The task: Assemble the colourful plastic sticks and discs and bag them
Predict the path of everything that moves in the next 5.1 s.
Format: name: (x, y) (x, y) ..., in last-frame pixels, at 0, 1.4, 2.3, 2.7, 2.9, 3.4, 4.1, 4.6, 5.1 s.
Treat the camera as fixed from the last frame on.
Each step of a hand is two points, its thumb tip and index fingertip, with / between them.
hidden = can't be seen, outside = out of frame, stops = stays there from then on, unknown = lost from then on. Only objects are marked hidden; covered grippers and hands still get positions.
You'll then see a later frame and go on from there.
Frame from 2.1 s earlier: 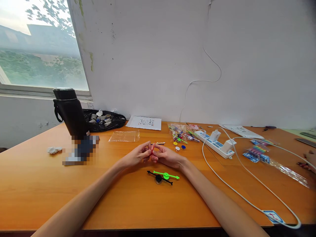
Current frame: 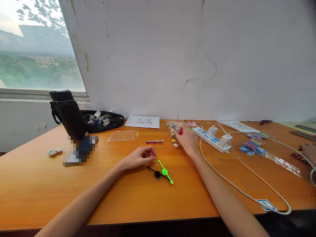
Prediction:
red plastic disc: (180, 133) (186, 142) stops
green plastic disc: (164, 172) (155, 152) (152, 145) (150, 148) (150, 150) (141, 143) (141, 144) (147, 150) (177, 138)
green plastic stick: (165, 172) (157, 152) (152, 140) (150, 143) (150, 143) (151, 139) (152, 143) stops
left hand: (157, 157)/(155, 158) (151, 145)/(152, 145) (153, 145)/(153, 145) (152, 145)/(149, 149) (150, 145)/(148, 148) (142, 139)/(140, 145) (143, 138)/(145, 147) (148, 143)/(152, 152) (156, 166)/(157, 166)
right hand: (177, 132)/(178, 133) (154, 142)/(153, 147) (152, 144)/(151, 142) (151, 142)/(150, 145) (151, 142)/(151, 145) (152, 139)/(153, 141) (152, 140)/(151, 140) (149, 153)/(149, 148) (178, 139)/(179, 139)

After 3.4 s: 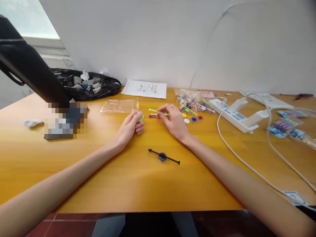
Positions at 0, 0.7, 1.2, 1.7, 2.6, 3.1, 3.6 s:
green plastic disc: (142, 118) (142, 120) (151, 129) (193, 112) (196, 115) stops
black plastic disc: (162, 157) (162, 157) (162, 157) (162, 157) (162, 133) (161, 131) (159, 134)
black plastic stick: (164, 157) (164, 157) (164, 157) (164, 157) (164, 133) (161, 123) (159, 127)
left hand: (144, 112)/(141, 119) (146, 110)/(148, 122) (153, 118)/(157, 129) (163, 149)/(164, 148) (160, 129)/(158, 133) (161, 128)/(160, 130) (161, 131)/(158, 133)
right hand: (159, 112)/(159, 114) (159, 114)/(156, 112) (153, 131)/(154, 124) (192, 113)/(194, 113) (161, 135)/(159, 133) (163, 124)/(159, 125) (162, 130)/(158, 128)

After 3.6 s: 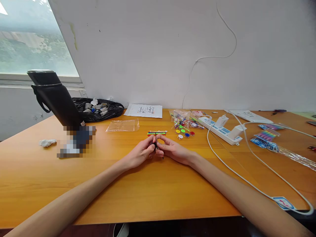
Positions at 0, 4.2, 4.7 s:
black plastic disc: (156, 147) (193, 141) (193, 141)
black plastic stick: (156, 142) (159, 135) (159, 135)
left hand: (158, 145)/(155, 148) (154, 142)/(156, 145) (144, 136)/(144, 137)

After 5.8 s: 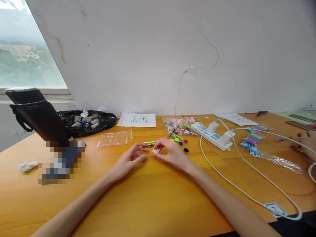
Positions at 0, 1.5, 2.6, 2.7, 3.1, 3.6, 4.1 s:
white plastic disc: (156, 151) (149, 147) (145, 146) (145, 147) (144, 147) (112, 164) (106, 164)
white plastic stick: (150, 142) (157, 135) (144, 145) (144, 146) (143, 146) (112, 166) (105, 164)
yellow plastic disc: (172, 140) (172, 140) (172, 140) (172, 140) (172, 140) (165, 144) (156, 148)
left hand: (145, 155)/(146, 149) (149, 148)/(151, 144) (148, 148)/(147, 145) (147, 147)/(147, 147) (147, 147)/(145, 147) (119, 165)/(117, 164) (108, 159)/(106, 162)
right hand: (156, 152)/(156, 150) (159, 139)/(161, 140) (149, 151)/(151, 151) (148, 151)/(150, 152) (149, 151)/(150, 150) (164, 139)/(162, 138) (156, 150)/(154, 146)

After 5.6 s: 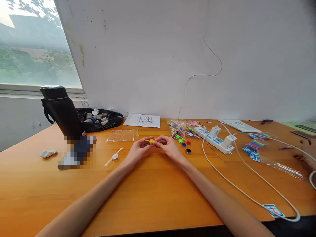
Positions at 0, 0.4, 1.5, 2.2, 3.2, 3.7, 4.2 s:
green plastic disc: hidden hidden (166, 139) (149, 138) (154, 142) (154, 141) (110, 145)
green plastic stick: (157, 144) (157, 144) (157, 144) hidden (152, 141) (152, 141) (112, 144)
yellow plastic disc: (152, 141) (152, 141) hidden (111, 155) stops
yellow plastic stick: (150, 141) (150, 140) hidden (111, 155) stops
left hand: (155, 144)/(155, 139) (154, 142)/(156, 139) (139, 140)/(139, 142) (151, 139)/(152, 140) (157, 141)/(157, 144) (155, 141)/(156, 139) (116, 145)/(112, 145)
right hand: (154, 141)/(155, 143) (154, 142)/(157, 140) (166, 139)/(166, 138) (160, 140)/(159, 142) (159, 144)/(158, 145) (157, 142)/(157, 143) (162, 137)/(159, 138)

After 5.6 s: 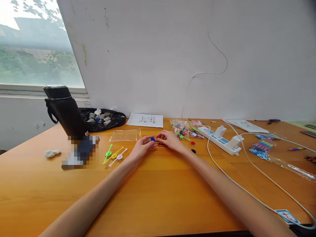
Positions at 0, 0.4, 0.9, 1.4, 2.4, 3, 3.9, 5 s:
black plastic disc: (194, 151) (194, 151) (194, 151) (194, 151) (194, 151) (194, 151) (194, 151) (160, 144)
blue plastic disc: (153, 139) (153, 137) (152, 138) (156, 144) (157, 143) (156, 142) hidden (105, 153)
blue plastic stick: hidden (158, 139) (158, 139) (157, 138) (156, 142) (156, 142) hidden (107, 151)
left hand: (156, 140)/(155, 137) (155, 138)/(155, 135) (155, 139)/(155, 136) (160, 147)/(160, 142) (161, 145)/(163, 142) (156, 139)/(158, 140) (113, 151)/(108, 153) (162, 146)/(162, 147)
right hand: (157, 139)/(157, 139) (160, 139)/(160, 140) (161, 138)/(162, 138) (161, 142)/(159, 141) (158, 145)/(158, 139) (160, 142)/(154, 139) (162, 142)/(159, 145) (161, 149)/(160, 143)

